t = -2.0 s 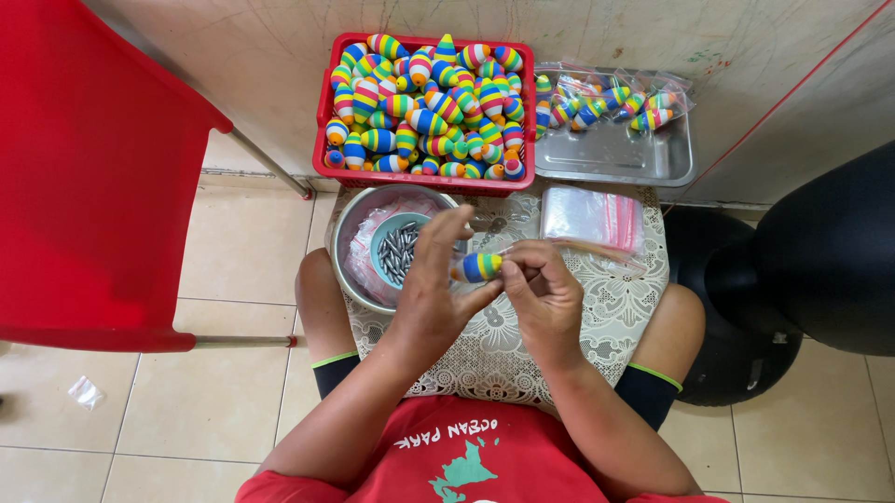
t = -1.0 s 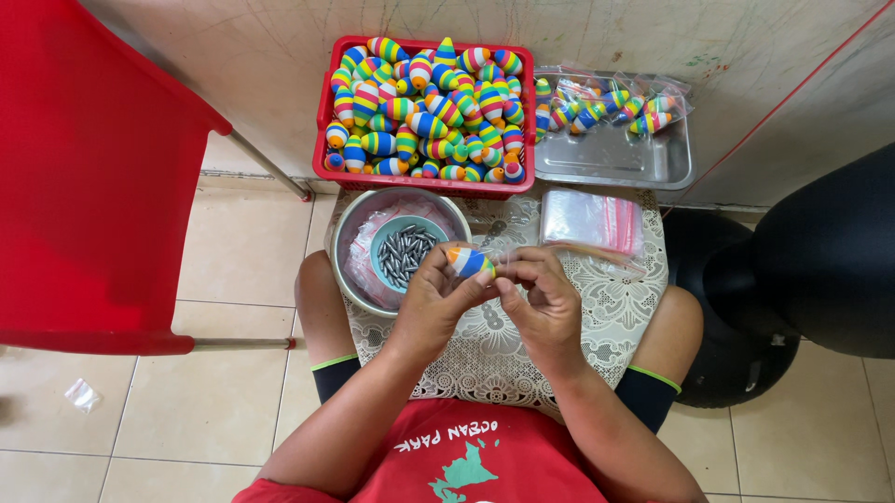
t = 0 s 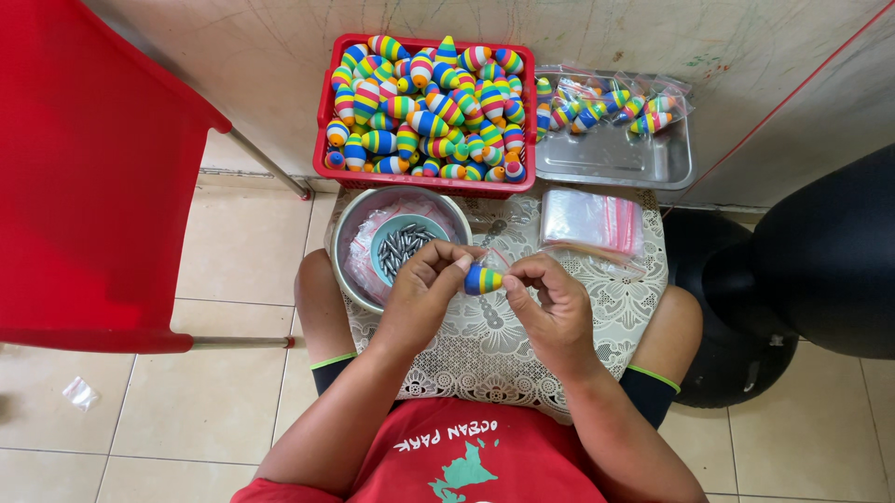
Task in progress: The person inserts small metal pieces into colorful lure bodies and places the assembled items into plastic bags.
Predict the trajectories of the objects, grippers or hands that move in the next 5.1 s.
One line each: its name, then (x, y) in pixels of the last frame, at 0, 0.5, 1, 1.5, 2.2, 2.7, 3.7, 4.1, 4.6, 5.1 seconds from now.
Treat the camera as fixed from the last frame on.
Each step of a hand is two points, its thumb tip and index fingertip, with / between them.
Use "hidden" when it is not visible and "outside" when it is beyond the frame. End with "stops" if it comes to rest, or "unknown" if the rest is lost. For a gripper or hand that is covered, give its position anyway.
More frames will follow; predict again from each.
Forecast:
left hand: (467, 260)/(470, 261) (495, 271)/(496, 272) (483, 253)/(490, 269) (476, 249)/(484, 267) (500, 277)/(499, 278) (498, 276)/(496, 279) (486, 256)/(487, 253) (495, 254)/(495, 260) (492, 258)/(492, 264) (507, 268)/(506, 269)
right hand: (510, 278)/(507, 279) (501, 282)/(507, 271) (505, 276)/(495, 268) (504, 286)/(496, 277) (501, 285)/(504, 286) (501, 283)/(505, 287) (504, 271)/(502, 281) (505, 274)/(499, 285) (506, 279)/(502, 298) (502, 281)/(501, 281)

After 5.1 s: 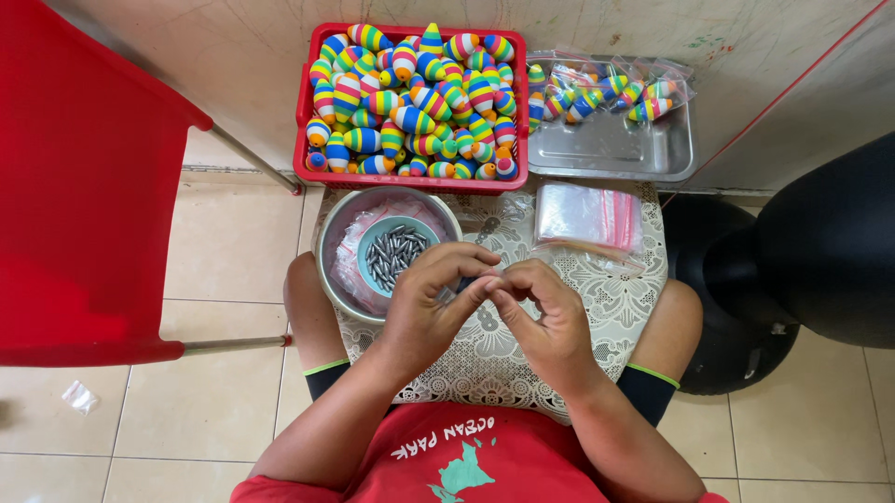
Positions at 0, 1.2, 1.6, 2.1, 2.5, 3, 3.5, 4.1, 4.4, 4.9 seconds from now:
blue, yellow and green striped lure body: hidden (540, 126) (587, 126) (587, 142) (587, 142) (587, 142) (580, 143) (615, 146) (605, 132) (609, 113)
small clear zip bag: (488, 281) (544, 124) (591, 127) (588, 146) (588, 146) (588, 146) (580, 146) (614, 150) (603, 136) (607, 117)
left hand: (498, 277)/(497, 278) (493, 281)/(495, 263) (495, 282)/(497, 262) (499, 285)/(502, 268) (492, 284)/(496, 268) (509, 282)/(511, 263) (526, 299)/(530, 283) (505, 279)/(509, 265) stops
right hand: (493, 289)/(493, 289) (547, 121)/(554, 120) (607, 116)/(609, 116) (665, 104)/(668, 109) (613, 94)/(612, 98) (610, 100)/(620, 98) (567, 154)/(590, 146) (615, 136)/(604, 129) (600, 128)/(590, 110) (616, 112)/(618, 103)

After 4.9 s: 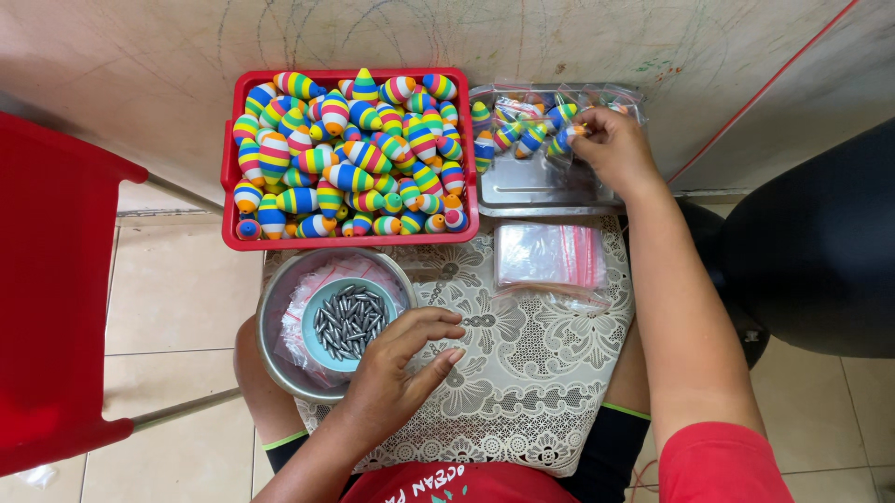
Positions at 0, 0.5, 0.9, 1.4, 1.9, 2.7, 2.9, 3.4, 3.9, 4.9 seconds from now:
blue, yellow and green striped lure body: (564, 140) (557, 137) (556, 140) (550, 141) (539, 141) stops
small clear zip bag: (562, 144) (557, 140) (556, 142) (550, 143) stops
bagged striped lure body: (508, 136) (508, 136) (524, 143) (519, 151) (516, 160) stops
left hand: (458, 354)/(465, 334) (454, 359)/(458, 336) (453, 362)/(456, 342) (455, 364)/(460, 343) (452, 362)/(457, 341) (451, 366)/(453, 346) (463, 371)/(464, 347) (453, 370)/(456, 350) (404, 357)/(405, 333) (352, 319)/(352, 317)
right hand: (571, 139)/(572, 129) (565, 142)/(580, 111) (563, 153)/(568, 138) (539, 153)/(554, 132) (542, 166)/(543, 130) (541, 158)/(562, 146) (526, 166)/(558, 160) (523, 163)/(541, 149) (541, 199)/(546, 187) (503, 348)/(503, 345)

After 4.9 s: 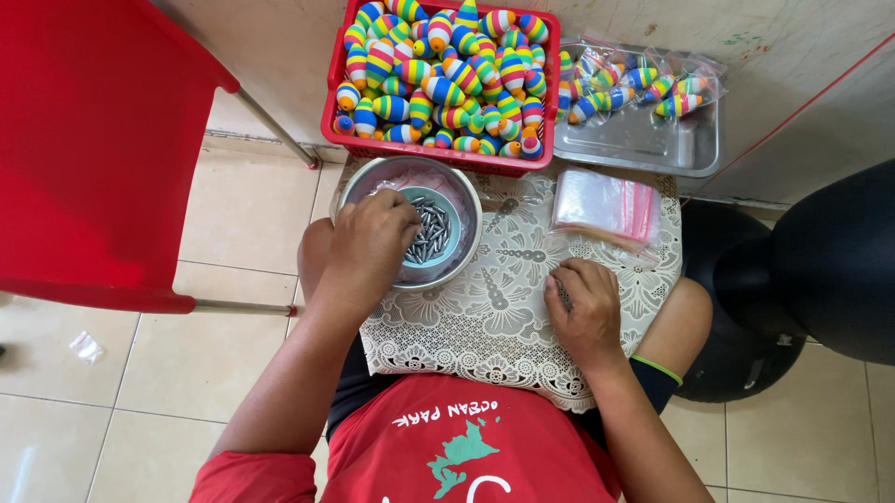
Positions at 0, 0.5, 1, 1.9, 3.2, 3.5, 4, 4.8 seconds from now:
small clear zip bag: hidden hidden hidden (366, 220) (490, 243) (487, 257) (492, 258) (522, 257)
left hand: (417, 227)/(417, 225) (354, 216)/(355, 209) (357, 246)/(351, 220) (366, 229)/(352, 224) (471, 260)/(471, 221) (464, 252)/(469, 243) (447, 246)/(451, 240) (526, 306)/(527, 246)
right hand: (552, 276)/(551, 276) (551, 276)/(550, 276) (551, 273)/(551, 276) (553, 272)/(552, 277) (516, 252)/(509, 241) (507, 267)/(507, 247) (542, 259)/(537, 261) (522, 261)/(525, 281)

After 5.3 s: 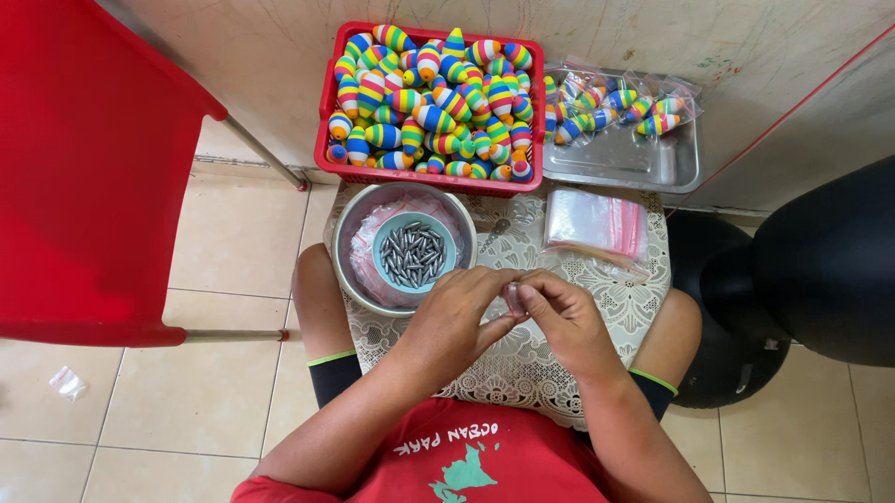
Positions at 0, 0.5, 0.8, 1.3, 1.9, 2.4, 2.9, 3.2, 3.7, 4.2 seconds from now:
small clear zip bag: (512, 296) (521, 296) (515, 299) (503, 310) (515, 313) (523, 279) (520, 283) (517, 278) (520, 292) (502, 286)
left hand: (517, 320)/(525, 276) (525, 315)/(526, 272) (530, 323)/(529, 277) (519, 328)/(522, 295) (517, 328)/(527, 289) (497, 269)/(495, 269) (489, 273)/(489, 273) (478, 266)/(482, 273) (523, 306)/(531, 271) (507, 302)/(511, 271)
right hand: (520, 285)/(511, 307) (560, 294)/(542, 288) (524, 312)/(526, 297) (500, 327)/(499, 319) (511, 329)/(502, 322) (551, 307)/(532, 293) (542, 298)/(530, 294) (551, 288)/(542, 282) (521, 303)/(510, 293) (508, 304)/(494, 292)

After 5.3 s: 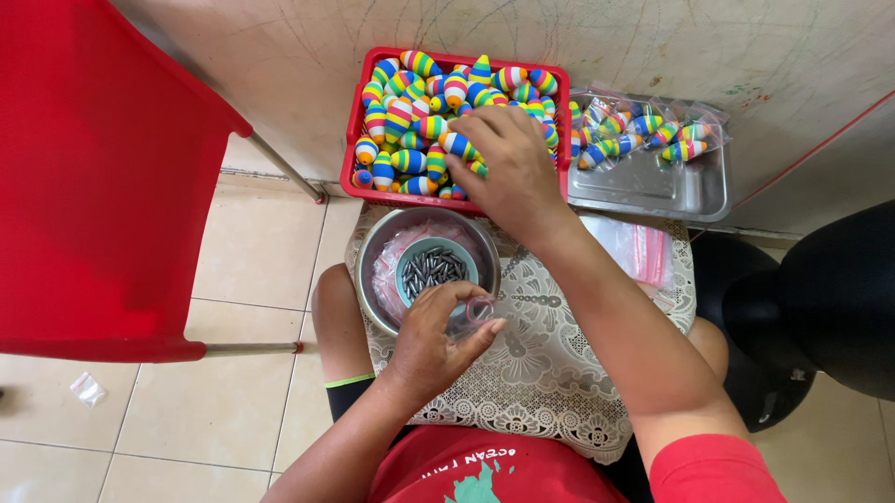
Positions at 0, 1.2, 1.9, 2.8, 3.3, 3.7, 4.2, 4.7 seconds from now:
small clear zip bag: (475, 313) (474, 276) (534, 311) (533, 321) (543, 305) (541, 299) (551, 298) (548, 302)
pink, yellow and blue striped lure body: hidden (553, 214) (554, 308) (525, 325) (532, 303) (525, 300) (542, 307) (539, 314)
left hand: (500, 323)/(485, 297) (502, 284)/(485, 246) (556, 335)/(554, 283) (550, 336)/(551, 286) (543, 327)/(538, 302) (547, 322)/(537, 281) (556, 303)/(553, 298) (554, 309)/(541, 301)
right hand: (448, 155)/(448, 124) (563, 244)/(554, 191) (578, 318)/(572, 291) (542, 327)/(544, 323) (567, 325)/(563, 321) (564, 318)/(558, 306) (565, 308)/(561, 307) (550, 310)/(554, 287)

